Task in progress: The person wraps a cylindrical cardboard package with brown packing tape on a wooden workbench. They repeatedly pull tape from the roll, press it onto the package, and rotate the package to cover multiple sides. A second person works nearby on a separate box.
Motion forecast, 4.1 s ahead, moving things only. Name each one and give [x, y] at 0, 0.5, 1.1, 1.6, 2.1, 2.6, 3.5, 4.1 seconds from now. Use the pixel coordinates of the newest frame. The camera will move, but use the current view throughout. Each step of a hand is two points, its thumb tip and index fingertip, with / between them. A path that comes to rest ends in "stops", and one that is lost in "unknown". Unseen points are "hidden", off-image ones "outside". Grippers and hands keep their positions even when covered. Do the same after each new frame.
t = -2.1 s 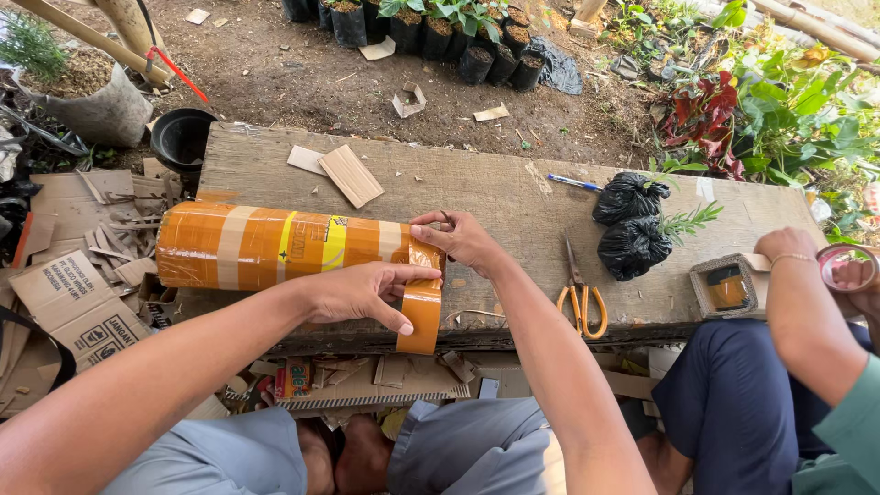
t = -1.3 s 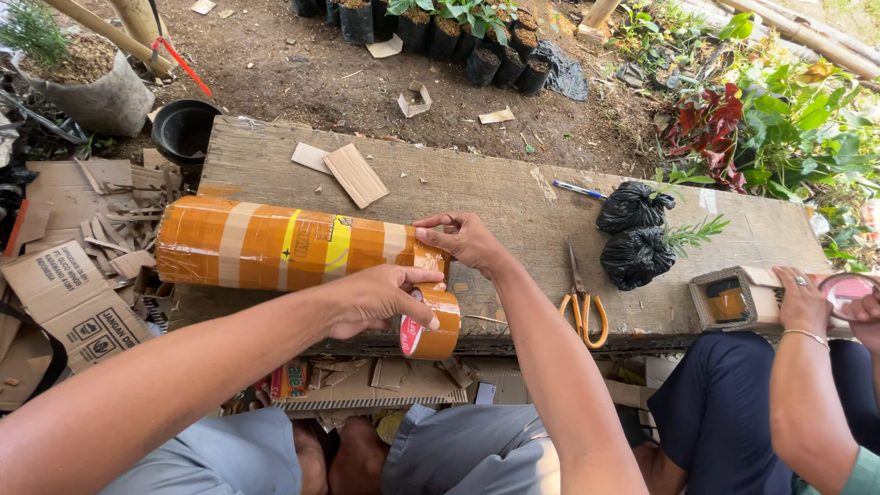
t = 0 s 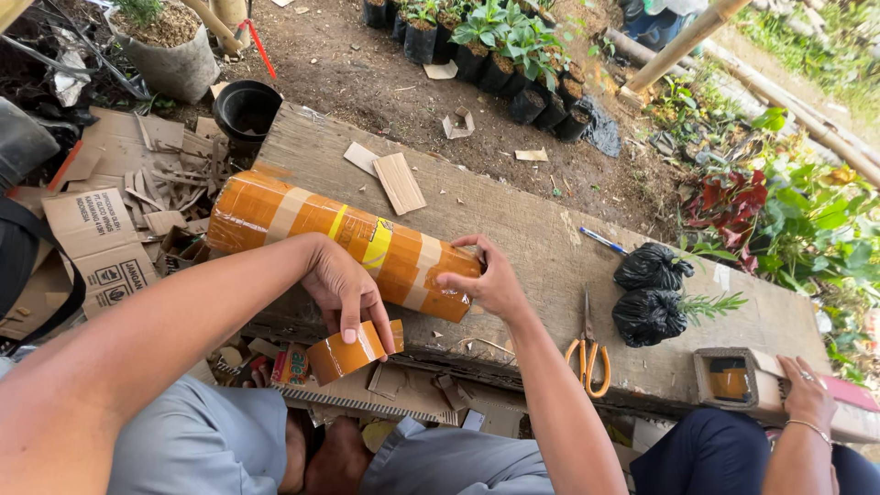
cylindrical taped cardboard package: [344, 245] [350, 246] [350, 246] [350, 246] [369, 208] [362, 223] [346, 255] [352, 286]
roll of brown packing tape: [345, 353] [348, 357] [460, 353] [523, 331] [532, 328] stops
left hand: [348, 344]/[390, 356] [347, 347]/[394, 352] [415, 379]/[502, 372] [357, 309]/[421, 225] [367, 273]/[363, 154] [109, 117]/[284, 128] [210, 153]/[261, 173] [346, 349]/[409, 253]
right hand: [442, 282]/[458, 252] [519, 249]/[521, 234] [483, 355]/[479, 309] [510, 354]/[501, 345] [487, 351]/[486, 332] [498, 331]/[449, 299] [511, 261]/[477, 237] [452, 312]/[481, 262]

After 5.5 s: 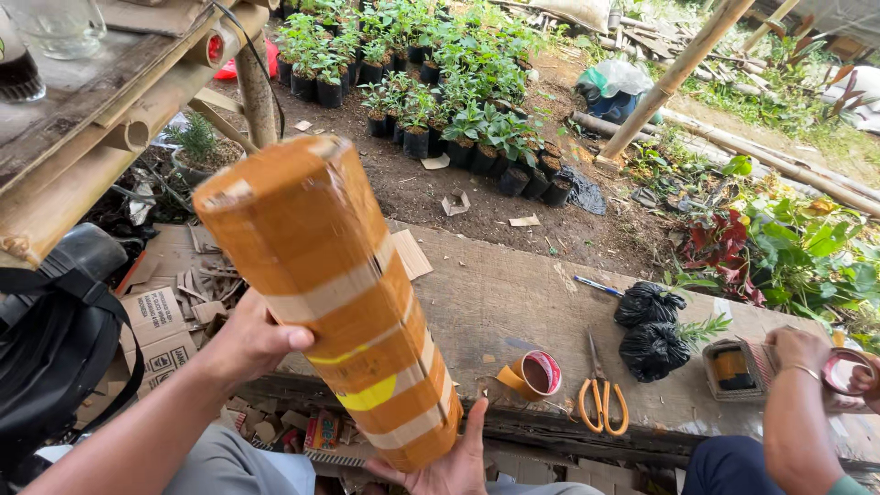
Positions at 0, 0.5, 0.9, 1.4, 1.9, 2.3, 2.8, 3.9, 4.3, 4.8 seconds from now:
cylindrical taped cardboard package: [344, 309] [402, 329] [382, 310] [379, 332] [375, 352] [364, 306] [372, 326] [365, 330] [371, 357] [372, 354]
left hand: [308, 326]/[330, 249] [260, 227]/[312, 263] [259, 235]/[279, 272] [374, 358]/[354, 272] [376, 392]/[415, 314] [361, 360]/[366, 265] [340, 366]/[363, 285] [368, 381]/[377, 291] [362, 410]/[379, 314] [372, 397]/[388, 316]
right hand: [486, 402]/[402, 384] [554, 366]/[555, 309] [485, 296]/[493, 284] [459, 316]/[480, 277] [443, 382]/[419, 309] [430, 354]/[423, 268] [422, 378]/[413, 292] [415, 380]/[412, 290] [422, 407]/[415, 310] [411, 398]/[409, 313]

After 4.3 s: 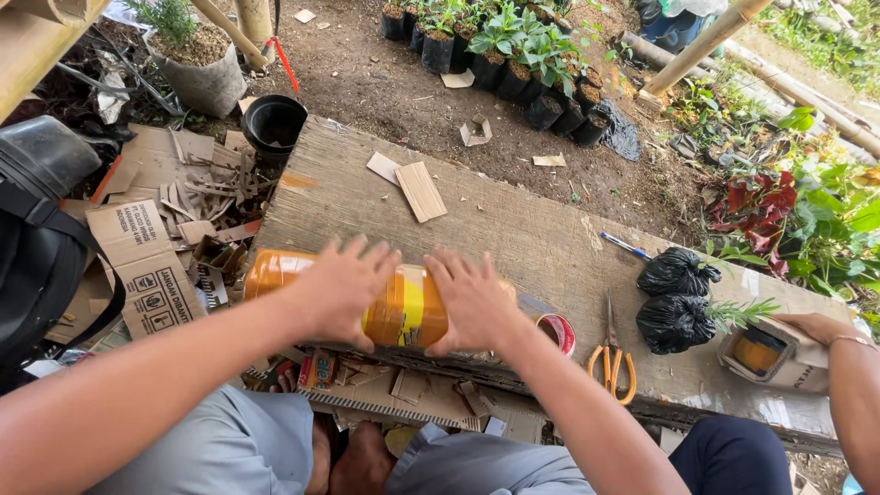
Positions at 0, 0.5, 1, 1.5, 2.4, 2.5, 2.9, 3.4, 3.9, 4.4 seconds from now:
cylindrical taped cardboard package: [380, 301] [381, 298] [390, 259] [370, 269] [384, 279] stops
roll of brown packing tape: [553, 334] [553, 334] [553, 334] [550, 333] [565, 238] [594, 234] [608, 263] [501, 277] [419, 346] [424, 322]
left hand: [367, 356]/[392, 256] [378, 343]/[401, 259] [377, 304]/[402, 209] [379, 325]/[384, 223] [451, 306]/[446, 256] [426, 327]/[424, 289] [430, 403]/[427, 350] [445, 331]/[462, 312] [403, 261]/[393, 269] [409, 233]/[401, 231]
right hand: [431, 359]/[432, 256] [419, 347]/[425, 259] [422, 310]/[437, 236] [534, 367]/[542, 340] [538, 268]/[535, 276] [557, 258]/[552, 260] [547, 293]/[554, 276] [465, 333]/[476, 318] [427, 340]/[416, 346] [429, 301]/[415, 315]

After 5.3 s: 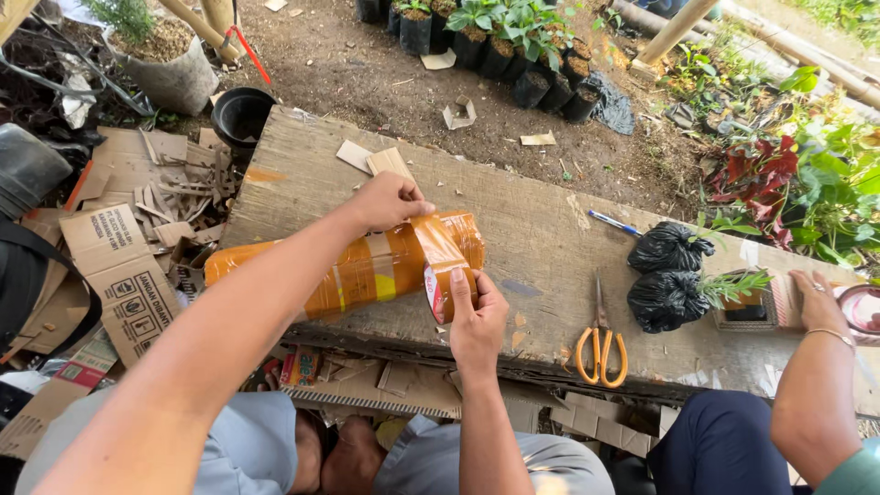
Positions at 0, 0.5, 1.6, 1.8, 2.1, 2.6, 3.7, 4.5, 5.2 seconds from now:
cylindrical taped cardboard package: [346, 269] [352, 264] [350, 264] [350, 265] [349, 265] [353, 272] [354, 281] [348, 265] [341, 294]
roll of brown packing tape: [450, 290] [452, 285] [449, 285] [449, 285] [448, 285] [446, 291] [450, 333] [450, 334] [447, 348]
left hand: [433, 208]/[423, 212] [434, 209]/[427, 212] [434, 206]/[426, 212] [434, 207]/[425, 213] [436, 208]/[426, 215] [424, 232]/[436, 199] [373, 333]/[415, 243] [405, 288]/[421, 246] [380, 351]/[420, 263]
right hand: [460, 271]/[447, 277] [470, 264]/[452, 280] [464, 264]/[447, 280] [464, 264]/[448, 280] [464, 264]/[448, 279] [461, 271]/[445, 288] [466, 315]/[447, 321] [475, 326]/[450, 331] [461, 355]/[453, 339]

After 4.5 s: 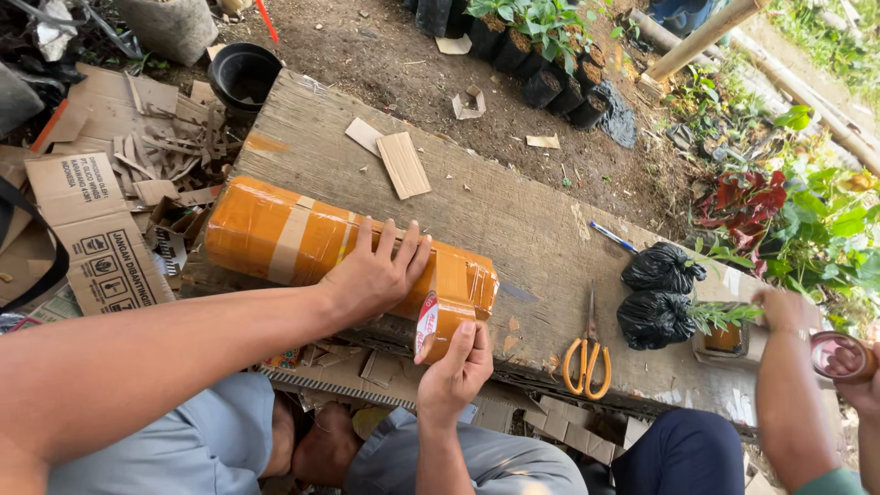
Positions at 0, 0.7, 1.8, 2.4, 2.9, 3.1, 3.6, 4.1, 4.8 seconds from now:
cylindrical taped cardboard package: [351, 252] [344, 282] [348, 261] [361, 221] [364, 219] [366, 214] [366, 232] [360, 226] [374, 228]
roll of brown packing tape: [445, 330] [442, 343] [439, 329] [463, 246] [450, 294] [443, 298] [458, 285] [453, 271] [461, 294]
left hand: [399, 277]/[421, 236] [369, 340]/[418, 253] [376, 326]/[431, 235] [388, 291]/[431, 203] [392, 291]/[431, 211] [398, 278]/[425, 206] [411, 279]/[419, 238] [376, 278]/[430, 204] [391, 283]/[442, 201]
right hand: [472, 325]/[445, 326] [455, 352]/[448, 335] [453, 338]/[444, 327] [490, 229]/[469, 232] [476, 276]/[452, 278] [461, 283]/[442, 281] [462, 291]/[460, 270] [481, 253]/[457, 255] [476, 278]/[454, 283]

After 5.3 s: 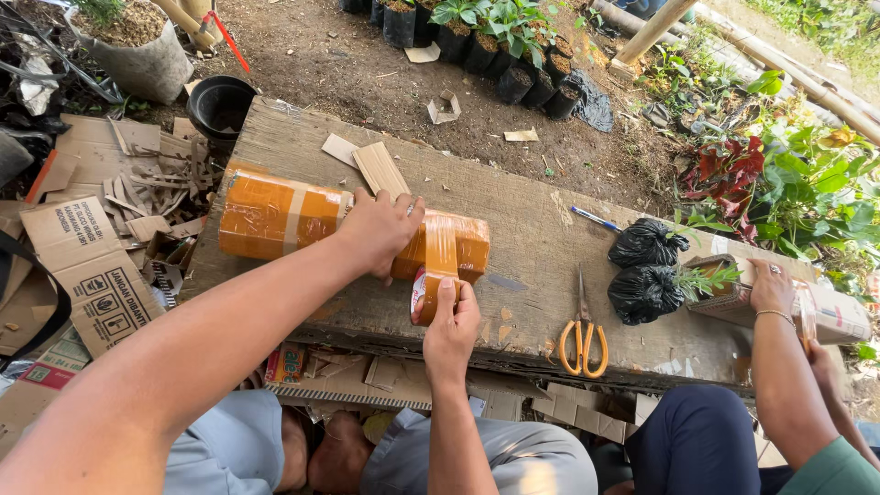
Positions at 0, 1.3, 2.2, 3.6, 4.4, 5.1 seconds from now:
cylindrical taped cardboard package: [355, 230] [349, 241] [335, 248] [345, 248] stops
roll of brown packing tape: [437, 297] [432, 310] [417, 314] [437, 314] [441, 319] [435, 331]
small dark cutter blade: [505, 283] [505, 283] [505, 283] [504, 284] [500, 283] [448, 264]
left hand: [381, 291]/[417, 204] [386, 301]/[408, 211] [395, 291]/[443, 233] [433, 334]/[452, 278] [439, 295]/[454, 274] [433, 314]/[453, 288]
right hand: [451, 280]/[430, 284] [448, 295]/[428, 300] [431, 302]/[414, 322] [512, 276]/[505, 279] [504, 292]/[511, 282] [457, 257]/[452, 252]

